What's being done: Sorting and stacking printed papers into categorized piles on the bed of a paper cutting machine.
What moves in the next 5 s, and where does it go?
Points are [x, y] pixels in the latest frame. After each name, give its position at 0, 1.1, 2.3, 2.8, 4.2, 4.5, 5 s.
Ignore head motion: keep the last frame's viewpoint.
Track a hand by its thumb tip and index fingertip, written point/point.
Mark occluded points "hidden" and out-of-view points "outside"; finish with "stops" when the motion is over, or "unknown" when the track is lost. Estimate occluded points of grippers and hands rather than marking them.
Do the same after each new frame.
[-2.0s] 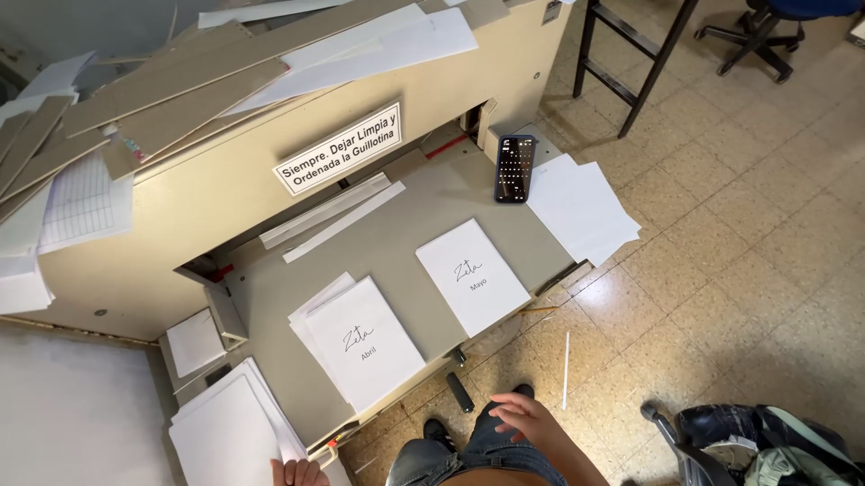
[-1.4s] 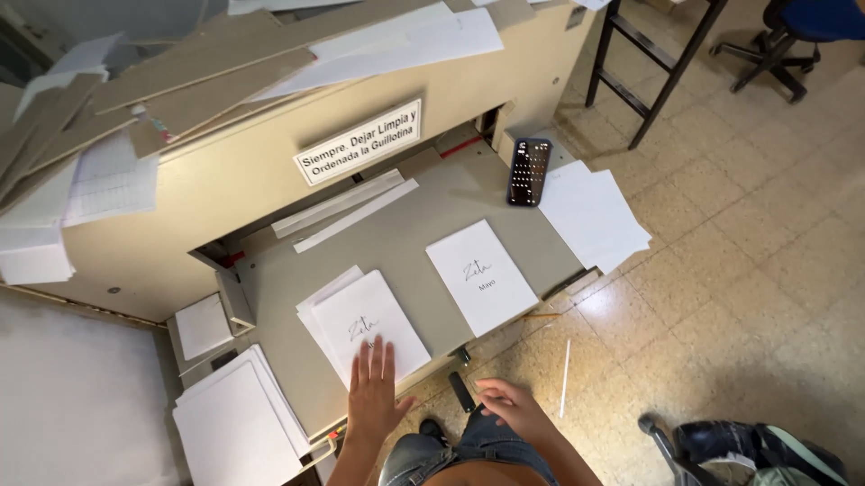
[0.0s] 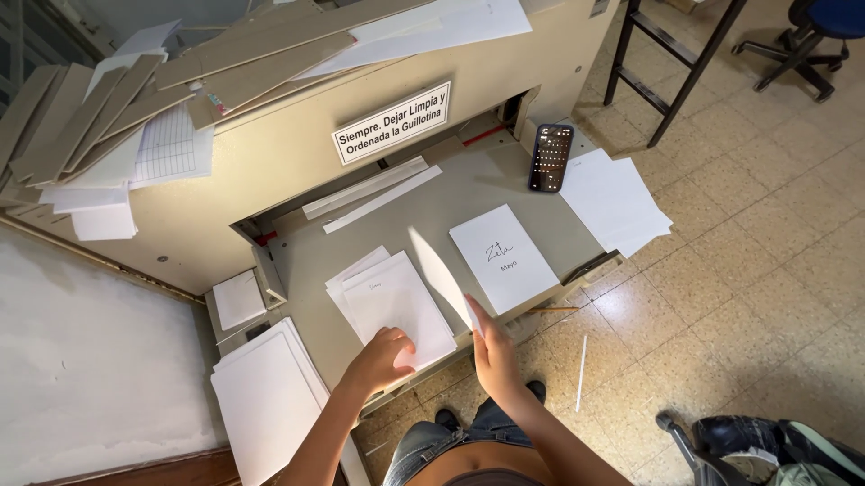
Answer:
bundle of white sheets with Zeta Abril cover: [443, 278] [475, 280] [479, 281] [412, 332] [442, 287] [443, 290] [420, 317]
left hand: [411, 371]/[412, 358] [410, 366]/[412, 358] [414, 366]/[412, 344] [416, 368]/[428, 364] [414, 380]/[409, 358] [414, 377]/[409, 354] [431, 367]/[438, 363]
right hand: [474, 328]/[469, 296] [501, 322]/[498, 295] [507, 330]/[502, 312] [441, 388]/[417, 352] [473, 313]/[460, 300] [475, 316]/[463, 303] [448, 351]/[421, 342]

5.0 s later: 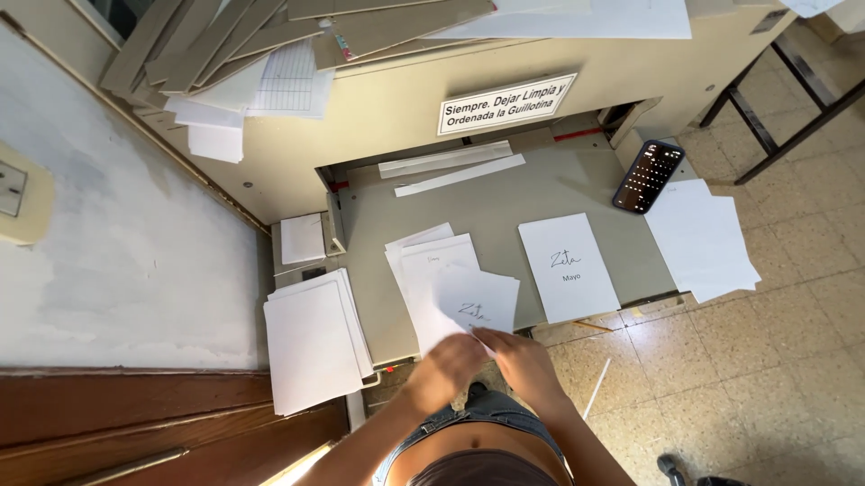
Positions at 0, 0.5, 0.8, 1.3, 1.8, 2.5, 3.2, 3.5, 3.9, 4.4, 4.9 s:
bundle of white sheets with Zeta Abril cover: [477, 305] [506, 283] [476, 300] [495, 276] [500, 277] [489, 286] [480, 290] [474, 286] [493, 272] [482, 294] [484, 293]
left hand: [481, 358]/[490, 357] [451, 349]/[453, 339] [461, 339]/[464, 342] [451, 357]/[454, 329] [452, 363]/[452, 331] [451, 368]/[451, 344] [466, 326]/[461, 329] [476, 363]/[470, 374] [454, 360]/[450, 342] [463, 343]/[465, 346] [485, 369]/[493, 364]
right hand: [498, 347]/[474, 331] [538, 321]/[530, 298] [490, 343]/[473, 327] [527, 312]/[516, 293] [528, 304]/[521, 292] [521, 315]/[510, 299] [483, 334]/[474, 319] [508, 320]/[498, 299] [531, 304]/[532, 295] [495, 337]/[471, 325] [506, 326]/[489, 307]

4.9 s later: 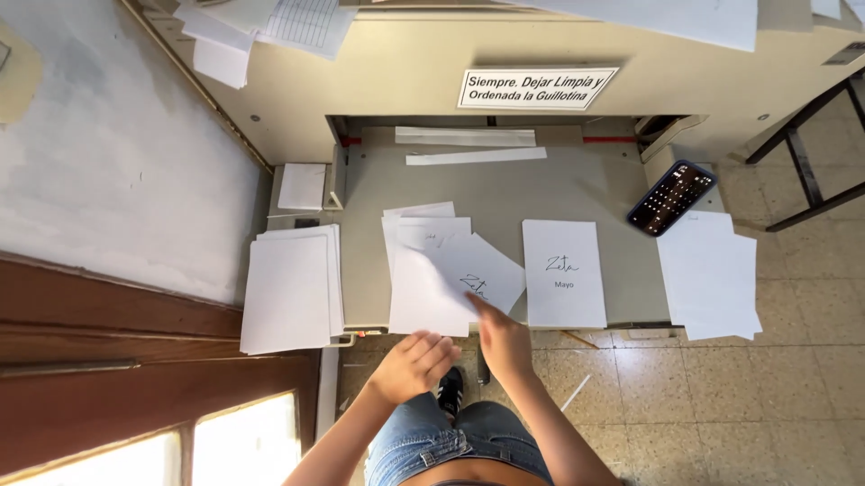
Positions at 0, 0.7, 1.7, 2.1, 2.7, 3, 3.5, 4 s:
bundle of white sheets with Zeta Abril cover: [466, 278] [508, 248] [459, 282] [457, 283] [480, 257] [458, 278] [489, 258] [480, 259]
left hand: [448, 354]/[457, 351] [423, 338]/[426, 323] [424, 332]/[420, 333] [422, 333]/[420, 337] [420, 329]/[416, 326] [429, 325]/[431, 320] [422, 337]/[420, 326] [421, 339]/[418, 325]
right hand: [482, 317]/[467, 293] [525, 304]/[529, 295] [470, 330]/[451, 306] [438, 334]/[436, 313] [500, 306]/[499, 291] [429, 329]/[430, 310] [507, 301]/[505, 302] [503, 307]/[508, 295]

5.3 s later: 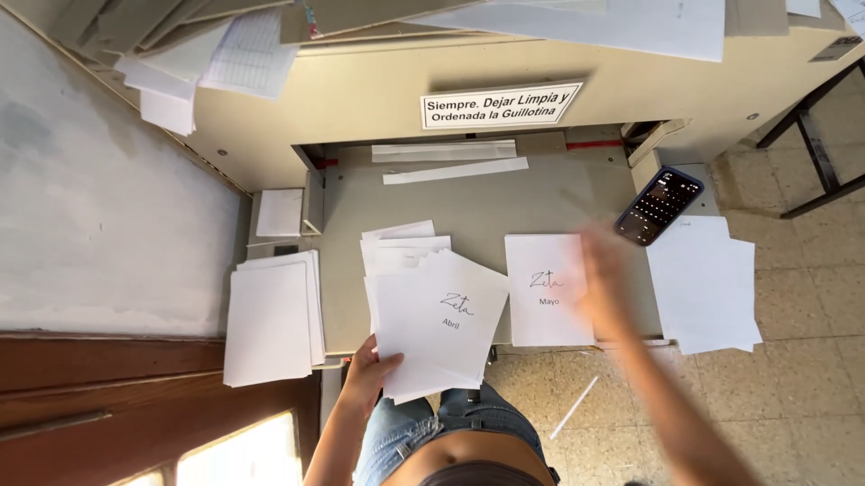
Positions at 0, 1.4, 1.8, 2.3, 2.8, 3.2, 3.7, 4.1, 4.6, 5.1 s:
bundle of white sheets with Zeta Abril cover: [438, 321] [436, 298] [458, 287] [423, 312] [460, 281] [434, 310] [423, 311] [443, 297] [448, 301] [464, 298]
left hand: [401, 357]/[397, 332] [407, 379]/[407, 367] [393, 363]/[397, 345] [406, 397]/[415, 387] [393, 360]/[399, 339] [390, 349]/[389, 346] [391, 313]/[375, 291] [445, 326]/[422, 320] [448, 341]/[425, 323] [463, 337]/[452, 326]
right hand: [563, 287]/[581, 229] [462, 352]/[452, 326] [468, 338]/[471, 345] [439, 356]/[420, 335] [468, 338]/[472, 326] [433, 361]/[417, 338] [429, 344]/[431, 353] [450, 319]/[443, 308] [442, 316]/[440, 326] [462, 322]/[457, 325]

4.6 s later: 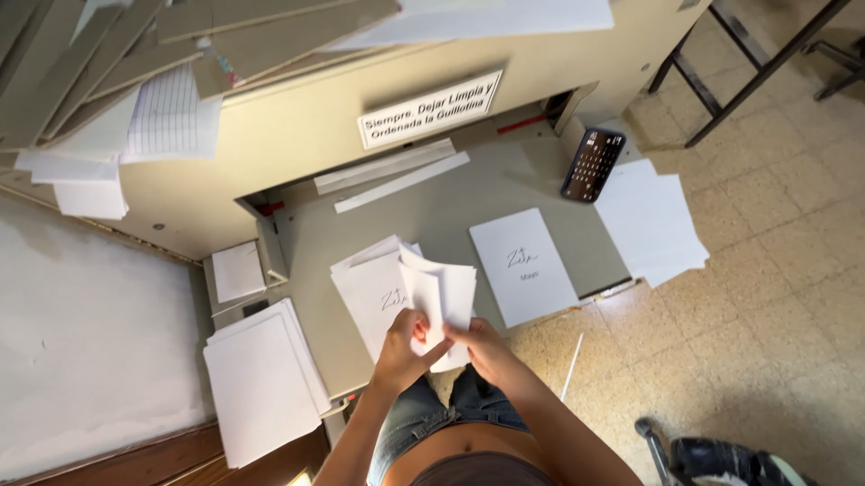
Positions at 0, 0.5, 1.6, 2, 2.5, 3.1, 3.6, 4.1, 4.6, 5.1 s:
bundle of white sheets with Zeta Abril cover: [439, 304] [453, 296] [454, 303] [456, 300] [455, 307] [431, 346] [493, 315] outside outside [715, 223]
left hand: [451, 341]/[423, 331] [464, 333]/[450, 326] [424, 376]/[417, 375] [417, 379]/[410, 380] [394, 378]/[406, 383] [432, 404]/[432, 394] [532, 404]/[522, 350] [668, 269]/[656, 229] [678, 256]/[695, 246] [692, 266]/[694, 271]
right hand: [438, 319]/[439, 329] [459, 319]/[453, 324] [471, 324]/[452, 311] [475, 323]/[462, 302] [491, 345]/[482, 316] [444, 389]/[432, 366] [546, 352]/[531, 354] outside outside [721, 266]/[714, 251]

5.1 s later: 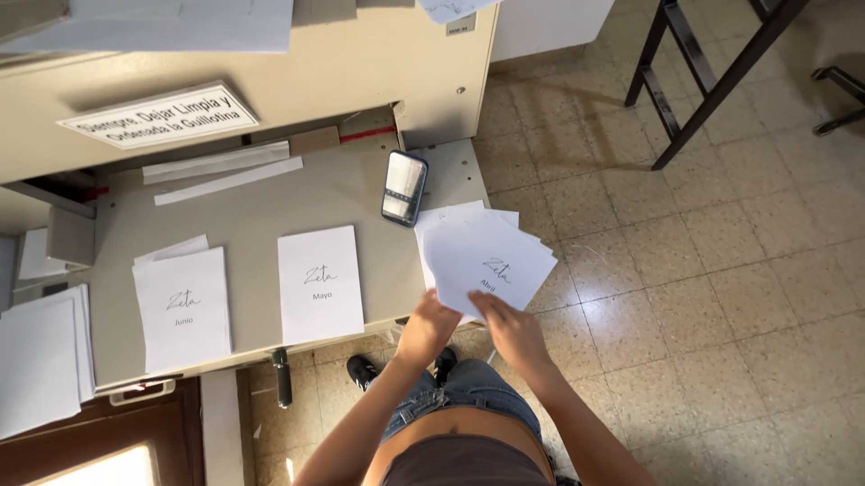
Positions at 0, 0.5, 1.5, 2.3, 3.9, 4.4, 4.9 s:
bundle of white sheets with Zeta Abril cover: [489, 267] [460, 296] [421, 256] [414, 256] [31, 360] stops
left hand: [459, 308]/[462, 314] [448, 302]/[434, 277] [425, 269]/[413, 243] [379, 271]/[376, 262] [73, 356]/[52, 325] unknown
right hand: [481, 314]/[472, 297] [492, 347]/[453, 327] [431, 274]/[436, 250] [407, 272]/[424, 249] [254, 402]/[254, 386] [409, 202]/[441, 186] [415, 170]/[426, 187]

